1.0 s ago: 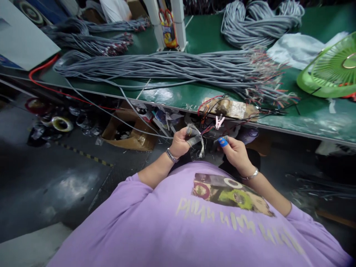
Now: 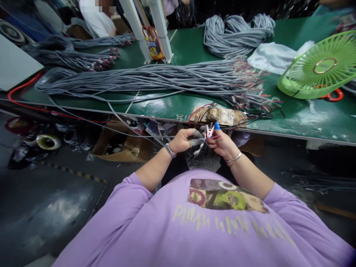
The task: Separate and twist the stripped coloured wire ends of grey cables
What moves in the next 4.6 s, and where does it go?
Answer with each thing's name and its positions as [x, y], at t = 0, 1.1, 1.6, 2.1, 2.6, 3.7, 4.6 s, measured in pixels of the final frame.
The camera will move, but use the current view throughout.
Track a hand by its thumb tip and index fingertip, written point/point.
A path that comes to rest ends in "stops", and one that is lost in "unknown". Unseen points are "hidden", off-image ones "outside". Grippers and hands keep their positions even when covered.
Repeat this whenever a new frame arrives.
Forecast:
grey cable with stripped coloured ends: [152, 137] [157, 137] [152, 144] [156, 141] [156, 140] [158, 138] [153, 152]
left hand: [204, 143]/[202, 139] [203, 157]/[200, 154] [196, 159]/[193, 157] [205, 162]/[201, 160] [205, 146]/[202, 143] [205, 152]/[201, 150] [196, 155]/[196, 152]
right hand: [214, 119]/[207, 134] [221, 126]/[211, 139] [215, 140]/[216, 149] [212, 148]/[218, 151] [210, 126]/[210, 137] [222, 123]/[211, 135] [209, 157]/[209, 155]

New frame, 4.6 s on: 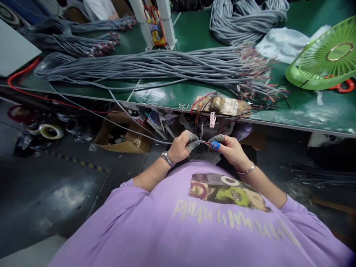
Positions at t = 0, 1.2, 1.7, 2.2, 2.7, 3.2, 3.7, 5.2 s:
grey cable with stripped coloured ends: [155, 139] [158, 134] [159, 130] [161, 131] [162, 132] [159, 136] [156, 134] [157, 134]
left hand: [197, 144]/[197, 141] [201, 154]/[202, 154] [205, 132]/[204, 133] [208, 130]/[206, 132] [211, 135]/[207, 136] [203, 149]/[202, 150] [203, 138]/[201, 138] [200, 146]/[197, 149]
right hand: [211, 145]/[210, 144] [216, 140]/[218, 145] [216, 115]/[212, 127] [218, 107]/[210, 121] [217, 106]/[211, 119] [224, 117]/[213, 128] [221, 115]/[215, 128] [215, 126]/[211, 134]

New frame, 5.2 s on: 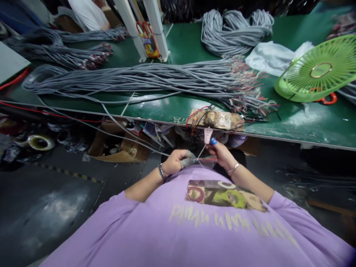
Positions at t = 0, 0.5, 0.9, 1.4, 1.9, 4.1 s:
grey cable with stripped coloured ends: [152, 150] [144, 156] [153, 153] [138, 144] [121, 125] hidden
left hand: [196, 163]/[194, 164] [178, 156]/[179, 156] [184, 163]/[186, 160] [171, 140]/[173, 138] [179, 103]/[176, 97] [216, 171]/[213, 170]
right hand: [211, 139]/[207, 146] [190, 174]/[188, 179] [200, 166]/[197, 170] [219, 155]/[218, 160] [219, 156]/[219, 160] [214, 160]/[211, 162]

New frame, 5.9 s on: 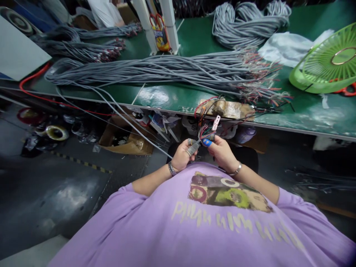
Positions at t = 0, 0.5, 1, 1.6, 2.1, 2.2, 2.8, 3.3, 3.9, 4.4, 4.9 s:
grey cable with stripped coloured ends: [155, 146] [155, 147] [157, 146] [158, 144] [156, 142] [156, 140] [160, 135] [161, 134] [161, 135] [160, 136] [157, 142]
left hand: [200, 144]/[195, 147] [197, 141]/[195, 139] [200, 151]/[203, 147] [208, 159]/[207, 158] [200, 154]/[201, 154] [200, 148]/[201, 148] [210, 130]/[208, 132] [213, 135]/[210, 137] [207, 146]/[208, 148] [205, 142]/[205, 142] [206, 139]/[200, 142]
right hand: [203, 141]/[203, 140] [207, 160]/[203, 159] [216, 149]/[216, 140] [214, 150]/[211, 147] [218, 138]/[220, 138] [220, 134]/[222, 139] [219, 118]/[216, 128] [220, 111]/[213, 123] [227, 119]/[217, 129] [223, 118]/[217, 130] [213, 148]/[206, 137]

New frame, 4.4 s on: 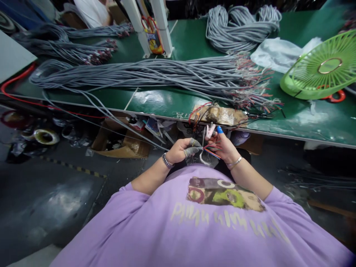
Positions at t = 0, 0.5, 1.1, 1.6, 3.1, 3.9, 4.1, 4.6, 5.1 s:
grey cable with stripped coloured ends: [154, 145] [151, 151] [151, 151] [149, 152] [149, 144] [153, 143] [153, 144] [149, 144] [153, 142]
left hand: [199, 150]/[199, 149] [200, 147]/[195, 148] [194, 146]/[195, 149] [195, 148]/[195, 151] [200, 150]/[197, 145] [201, 155]/[199, 155] [200, 156]/[199, 155] [198, 151]/[195, 147] [205, 141]/[201, 139]
right hand: [217, 125]/[212, 136] [207, 156]/[201, 144] [204, 146]/[208, 151] [206, 145]/[205, 141] [216, 141]/[218, 148] [205, 155]/[211, 158] [203, 155]/[210, 157] [222, 128]/[222, 140] [212, 121]/[211, 132]

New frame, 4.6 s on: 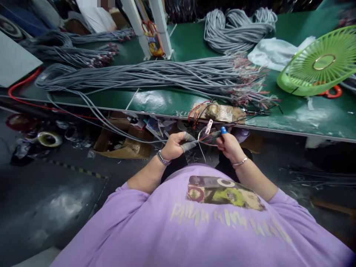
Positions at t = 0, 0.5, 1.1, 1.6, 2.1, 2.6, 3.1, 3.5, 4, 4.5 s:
grey cable with stripped coloured ends: [149, 142] [153, 139] [156, 138] [157, 139] [153, 141] [155, 137] [157, 137] [157, 137] [151, 146] [151, 148]
left hand: [197, 147]/[195, 143] [204, 138]/[200, 136] [207, 141]/[203, 139] [206, 144]/[203, 142] [198, 156]/[196, 154] [202, 140]/[200, 138] [205, 141]/[203, 139] [204, 145]/[202, 143] [195, 151]/[193, 151] [194, 151]/[192, 150]
right hand: [221, 125]/[221, 137] [211, 118]/[210, 129] [213, 114]/[208, 128] [217, 116]/[211, 132] [214, 126]/[212, 138] [216, 116]/[211, 131] [211, 115]/[208, 129] [219, 117]/[209, 131] [217, 127]/[212, 138] [210, 137]/[212, 140]

